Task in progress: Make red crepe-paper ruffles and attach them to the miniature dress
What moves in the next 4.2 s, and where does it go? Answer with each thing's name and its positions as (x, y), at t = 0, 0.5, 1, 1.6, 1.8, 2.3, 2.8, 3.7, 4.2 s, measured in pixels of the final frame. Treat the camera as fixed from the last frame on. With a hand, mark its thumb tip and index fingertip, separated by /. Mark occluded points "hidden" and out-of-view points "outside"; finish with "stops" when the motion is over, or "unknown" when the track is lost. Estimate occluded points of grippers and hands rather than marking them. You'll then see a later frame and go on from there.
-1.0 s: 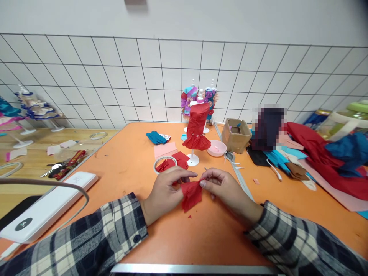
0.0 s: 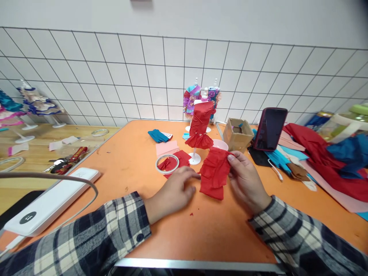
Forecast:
red crepe-paper strip: (214, 173) (201, 181) (200, 199) (200, 201) (200, 202) (201, 203) (201, 196) (202, 188) (200, 190)
left hand: (199, 188)/(202, 179) (205, 180)/(205, 178) (204, 192)/(201, 198) (205, 194)/(199, 199) (205, 194)/(200, 199) (204, 198)/(198, 202) (201, 189)/(195, 198) (200, 185)/(194, 191) (201, 186)/(192, 192)
right hand: (228, 157)/(229, 157) (213, 168)/(216, 168) (204, 180)/(202, 169) (209, 172)/(210, 172) (211, 170)/(208, 161) (210, 184)/(211, 181) (212, 173)/(203, 168) (213, 170)/(209, 174) (208, 177)/(210, 177)

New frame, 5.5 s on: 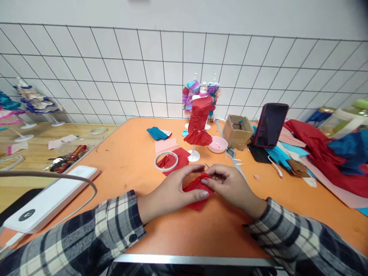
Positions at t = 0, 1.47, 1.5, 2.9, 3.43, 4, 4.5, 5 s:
red crepe-paper strip: (198, 189) (198, 175) (198, 174) (201, 180) (188, 189) (192, 200) (186, 189) (183, 183)
small metal scissors: (208, 167) (208, 167) (208, 167) (208, 167) (208, 167) (208, 167) (217, 169) (226, 176)
left hand: (205, 190)/(203, 170) (195, 171)/(193, 180) (194, 171)/(192, 179) (196, 176)/(194, 170) (198, 181)/(196, 183) (204, 193)/(200, 195) (197, 177)/(196, 178) (190, 168)/(190, 169)
right hand: (202, 179)/(203, 179) (221, 155)/(217, 156) (221, 156)/(217, 157) (212, 164)/(209, 166) (214, 172)/(212, 169) (211, 172)/(206, 161) (224, 174)/(223, 176) (230, 180)/(216, 192)

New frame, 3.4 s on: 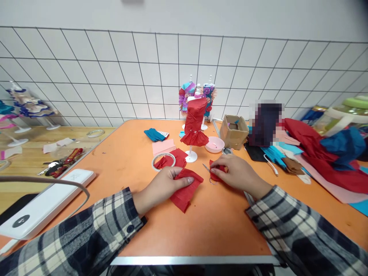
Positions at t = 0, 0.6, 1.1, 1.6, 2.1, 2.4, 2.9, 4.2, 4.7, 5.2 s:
red crepe-paper strip: (186, 190) (189, 201) (184, 190) (180, 183) (181, 188) (181, 188) (179, 189) (139, 154) (155, 165) (155, 164)
small metal scissors: (211, 174) (211, 174) (214, 169) (219, 176) (216, 184) (213, 184) (213, 185) (187, 200) (183, 156) (173, 168)
left hand: (195, 181)/(193, 183) (201, 193)/(197, 195) (193, 178)/(193, 179) (186, 169)/(187, 170) (187, 171)/(189, 173) (188, 172)/(188, 174) (187, 171)/(189, 173) (154, 156)/(153, 156) (157, 170)/(155, 169) (156, 167)/(155, 169)
right hand: (211, 172)/(209, 169) (208, 172)/(203, 161) (221, 174)/(221, 176) (225, 180)/(212, 192) (221, 189)/(209, 202) (218, 190)/(207, 202) (220, 191)/(210, 203) (199, 202)/(193, 200) (182, 167)/(182, 166) (184, 179)/(176, 167)

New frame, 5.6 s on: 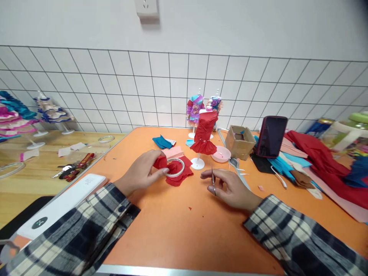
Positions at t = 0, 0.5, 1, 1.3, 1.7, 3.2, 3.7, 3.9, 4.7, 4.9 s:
red crepe-paper strip: (160, 162) (187, 183) (190, 192) (191, 194) (191, 195) (197, 203) (198, 208) (198, 205) (196, 195) (197, 200)
small metal scissors: (213, 181) (221, 183) (221, 193) (221, 192) (221, 193) (218, 201) (221, 204) (220, 201) stops
left hand: (169, 169)/(166, 164) (191, 163)/(196, 170) (197, 177)/(197, 179) (198, 180)/(197, 183) (199, 181)/(197, 184) (208, 190)/(204, 191) (211, 198)/(205, 199) (209, 193)/(204, 193) (205, 184)/(204, 185) (208, 189)/(203, 193)
right hand: (208, 187)/(202, 177) (228, 189)/(209, 195) (229, 197)/(210, 211) (229, 195)/(210, 211) (230, 196)/(210, 214) (227, 209)/(212, 220) (233, 211)/(218, 227) (228, 212)/(221, 221) (223, 208)/(215, 216) (226, 209)/(211, 218)

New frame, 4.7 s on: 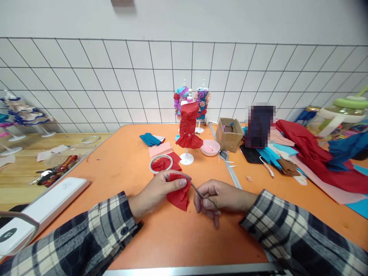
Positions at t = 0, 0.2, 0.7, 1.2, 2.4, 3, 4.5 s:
red crepe-paper strip: (179, 193) (180, 198) (181, 201) (180, 199) (181, 198) (182, 208) (180, 209)
left hand: (188, 181)/(188, 182) (190, 186)/(188, 190) (192, 188)/(188, 193) (190, 186)/(189, 188) (189, 185)/(189, 188) (193, 193)/(191, 197) (192, 192)/(191, 193)
right hand: (205, 205)/(198, 213) (207, 206)/(194, 216) (208, 205)/(198, 217) (208, 203)/(200, 214) (212, 205)/(198, 219) (211, 205)/(197, 223) (208, 209)/(199, 219)

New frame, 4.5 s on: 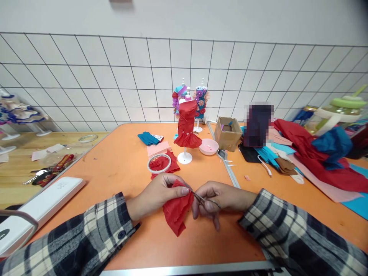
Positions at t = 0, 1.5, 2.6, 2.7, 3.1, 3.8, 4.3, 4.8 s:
red crepe-paper strip: (178, 209) (176, 214) (176, 218) (176, 218) (175, 218) (174, 210) (174, 207) (164, 186)
small metal scissors: (201, 199) (201, 199) (198, 201) (198, 201) (197, 199) (201, 192) (199, 177) (186, 170)
left hand: (190, 191)/(189, 193) (189, 189)/(191, 191) (192, 198)/(193, 200) (192, 198)/(193, 200) (193, 199)/(193, 202) (192, 192)/(190, 194) (191, 185)/(187, 185) (175, 164)/(173, 170)
right hand: (206, 209)/(197, 218) (203, 211)/(196, 218) (205, 211)/(198, 223) (204, 214)/(199, 222) (203, 210)/(198, 221) (203, 198)/(198, 211) (186, 189)/(196, 180) (177, 177)/(183, 172)

